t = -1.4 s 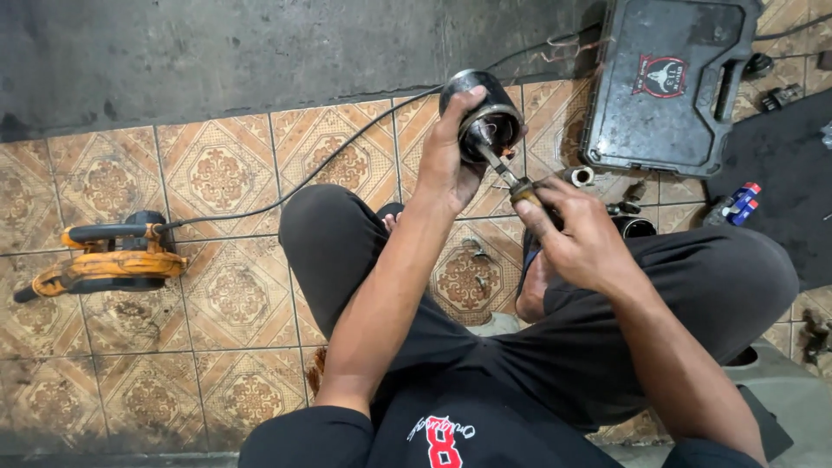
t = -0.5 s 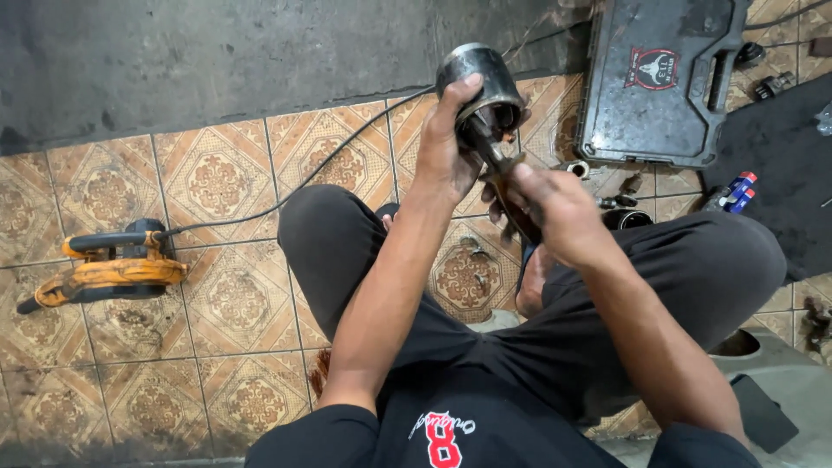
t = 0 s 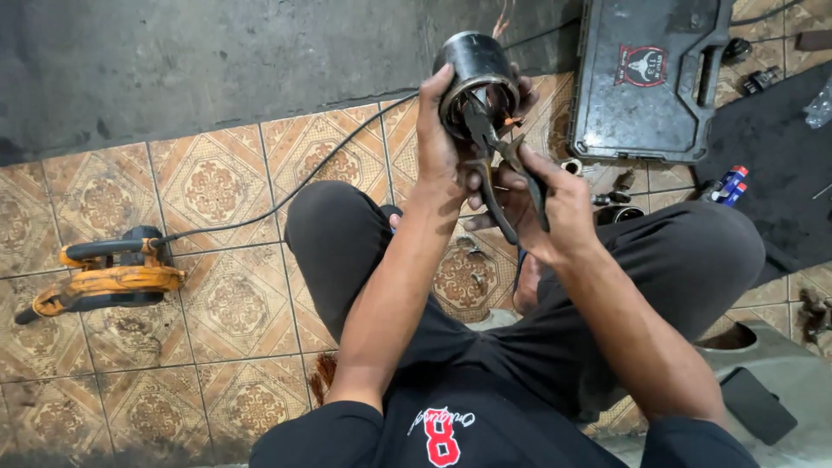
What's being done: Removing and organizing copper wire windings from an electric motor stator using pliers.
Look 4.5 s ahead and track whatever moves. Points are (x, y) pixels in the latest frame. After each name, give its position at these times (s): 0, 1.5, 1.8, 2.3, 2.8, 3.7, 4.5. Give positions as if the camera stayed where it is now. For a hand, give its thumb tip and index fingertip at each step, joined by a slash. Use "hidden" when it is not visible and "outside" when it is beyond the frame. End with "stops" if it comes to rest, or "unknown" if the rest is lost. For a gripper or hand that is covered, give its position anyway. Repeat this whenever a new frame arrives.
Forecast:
black cylindrical motor stator with copper wire: (477, 85) (467, 87) (465, 81) (442, 92) (490, 155) (497, 178) (495, 176)
combination pliers with black and yellow handles: (497, 159) (494, 164) (496, 154) (494, 170) (573, 165) (538, 188) (538, 189)
left hand: (444, 71)/(500, 57) (453, 87)/(475, 54) (438, 81)/(489, 53) (465, 110)/(424, 50) (508, 193)/(483, 99) (495, 210)/(489, 113) (492, 207)/(484, 115)
right hand: (532, 145)/(515, 160) (531, 153)/(510, 168) (524, 134)/(514, 155) (508, 165)/(480, 183) (586, 198)/(584, 200) (542, 211)/(547, 207) (542, 214)/(547, 227)

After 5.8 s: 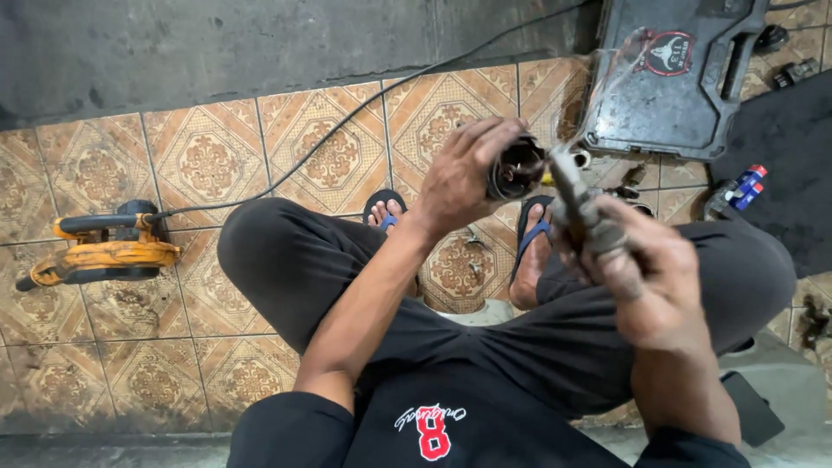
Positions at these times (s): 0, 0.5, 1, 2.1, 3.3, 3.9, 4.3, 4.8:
black cylindrical motor stator with copper wire: (515, 168) (503, 148) (503, 145) (505, 141) (503, 145) (516, 153) (490, 182) (497, 187)
combination pliers with black and yellow handles: (585, 218) (649, 236) (649, 162) (540, 191) (558, 223) (570, 201) (548, 257) (557, 256)
left hand: (535, 181)/(516, 129) (524, 182)/(487, 110) (513, 186)/(484, 81) (523, 167)/(495, 86) (529, 170)/(488, 119) (548, 183)/(511, 123) (521, 195)/(473, 158) (530, 222)/(482, 151)
right hand: (602, 256)/(591, 276) (704, 256)/(663, 289) (675, 192)/(644, 153) (544, 208)/(538, 227) (576, 239)/(560, 251) (589, 228)/(568, 232) (564, 300)/(539, 287) (574, 300)/(547, 301)

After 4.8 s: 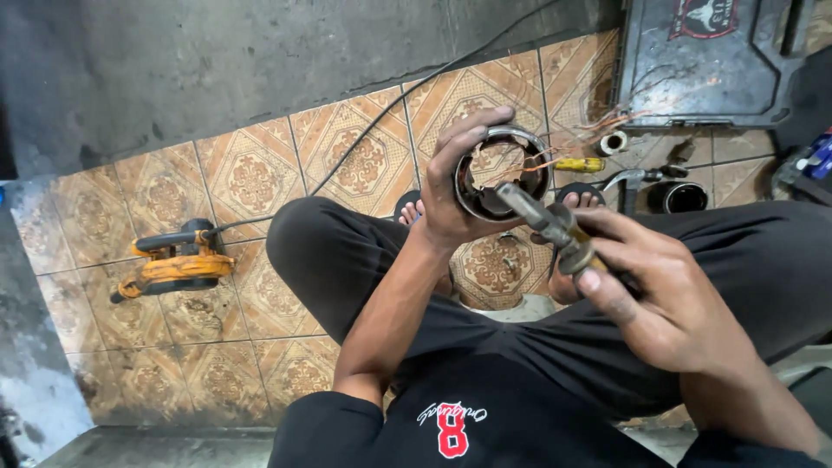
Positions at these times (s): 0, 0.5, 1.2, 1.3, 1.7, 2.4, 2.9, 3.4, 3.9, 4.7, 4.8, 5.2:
black cylindrical motor stator with copper wire: (503, 173) (491, 179) (489, 237) (483, 239) (476, 200) (483, 110) (475, 112) (476, 110) (488, 113) (472, 113) stops
combination pliers with black and yellow handles: (567, 239) (609, 253) (621, 268) (617, 270) (620, 268) (606, 177) (610, 176) (612, 175) (611, 181) (603, 201) (603, 200) (594, 205)
left hand: (544, 206)/(481, 138) (536, 219)/(473, 136) (477, 256)/(476, 208) (453, 265)/(485, 181) (514, 253)/(430, 204) (415, 91)/(487, 68) (407, 90)/(475, 64) (407, 87)/(499, 57) (421, 97)/(481, 66) (413, 87)/(490, 79) (414, 87)/(457, 67) (415, 91)/(459, 70)
right hand: (585, 284)/(559, 286) (635, 298)/(605, 286) (646, 321)/(595, 278) (641, 321)/(602, 289) (644, 312)/(593, 282) (653, 202)/(613, 219) (661, 200)/(619, 226) (664, 198)/(625, 220) (654, 212)/(606, 190) (636, 238)/(595, 227) (638, 239)/(594, 225) (626, 245)/(582, 209)

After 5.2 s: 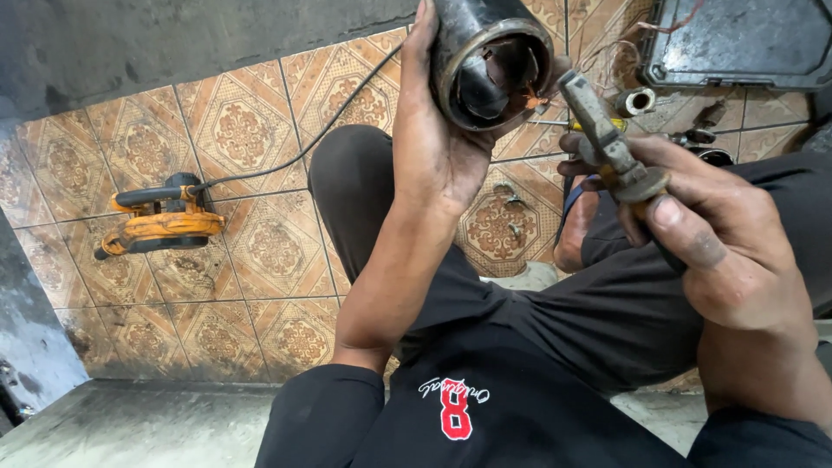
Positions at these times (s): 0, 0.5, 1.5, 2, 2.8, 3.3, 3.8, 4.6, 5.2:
black cylindrical motor stator with copper wire: (491, 61) (518, 74) (508, 72) (506, 73) (508, 78) (501, 75) (570, 153) (636, 210) (634, 216)
combination pliers with black and yellow handles: (624, 172) (593, 168) (667, 158) (679, 147) (674, 153) (667, 157) (690, 146) (699, 128) (702, 129)
left hand: (419, 29)/(473, 4) (452, 37)/(485, 9) (424, 44)/(480, 4) (419, 42)/(468, 9) (415, 41)/(507, 3) (413, 42)/(520, 14) (591, 266)/(553, 195) (616, 276)/(557, 269) (601, 295)/(613, 185)
right hand: (658, 219)/(609, 177) (601, 217)/(594, 237) (711, 192)/(648, 137) (725, 181)/(666, 112) (720, 189)/(648, 161) (717, 193)/(659, 139) (724, 197)/(676, 183) (709, 215)/(671, 151) (695, 244)/(663, 153)

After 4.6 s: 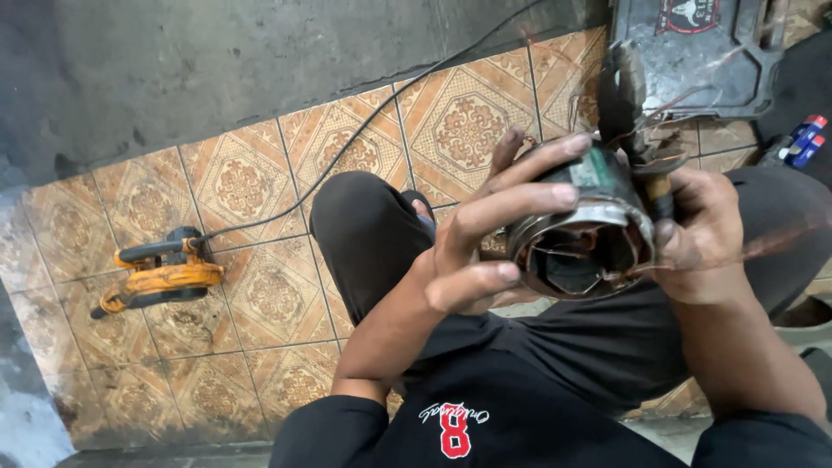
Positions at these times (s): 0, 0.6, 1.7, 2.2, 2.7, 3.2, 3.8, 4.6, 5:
black cylindrical motor stator with copper wire: (580, 224) (583, 230) (460, 138) (469, 132) (473, 121) (465, 129) (510, 165) (526, 252) (532, 255)
combination pliers with black and yellow handles: (640, 153) (640, 154) (636, 163) (621, 179) (632, 178) (616, 200) (577, 245) (536, 233) (549, 244)
left hand: (577, 284)/(516, 277) (566, 302)/(561, 205) (429, 156)/(401, 71) (399, 119)/(452, 84) (395, 100)/(446, 69) (392, 114)/(481, 72) (547, 236)/(461, 100) (559, 314)/(497, 211) (564, 313)/(500, 213)
right hand: (658, 226)/(622, 174) (647, 253)/(614, 177) (636, 228)/(588, 158) (648, 228)/(636, 245) (670, 228)/(674, 256) (673, 233)/(619, 243) (558, 254)/(546, 251) (533, 207)/(508, 182) (542, 210)/(522, 186)

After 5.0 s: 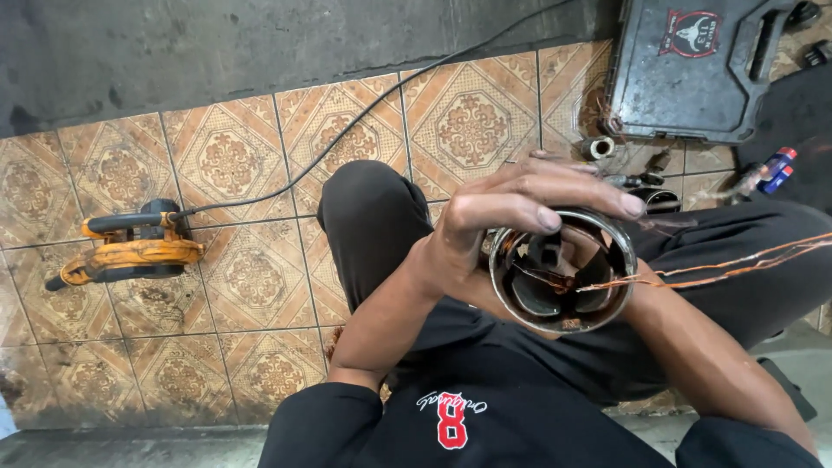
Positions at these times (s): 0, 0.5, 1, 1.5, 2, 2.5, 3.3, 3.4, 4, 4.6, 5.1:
black cylindrical motor stator with copper wire: (562, 266) (573, 264) (558, 234) (551, 245) (544, 270) (548, 309) (435, 100) (444, 104) (478, 110) (492, 116) (452, 107)
combination pliers with black and yellow handles: (547, 254) (549, 254) (560, 242) (569, 244) (564, 264) (543, 231) (524, 201) (516, 191) (508, 192) stops
left hand: (580, 324)/(544, 223) (583, 319)/(563, 219) (592, 299)/(524, 193) (584, 313)/(500, 193) (564, 343)/(490, 218) (553, 356)/(488, 262) (387, 76)/(417, 50) (403, 78)/(434, 58) (456, 79)/(486, 57) (431, 78)/(521, 61) (373, 85)/(457, 41)
right hand: (542, 220)/(525, 195) (581, 216)/(564, 197) (586, 217)/(566, 199) (589, 212)/(562, 195) (583, 212)/(553, 194) (590, 231)/(530, 200) (506, 205)/(515, 208) (497, 203)/(504, 206) (600, 237)/(610, 236) (605, 241)/(610, 250) (694, 181)/(651, 169)

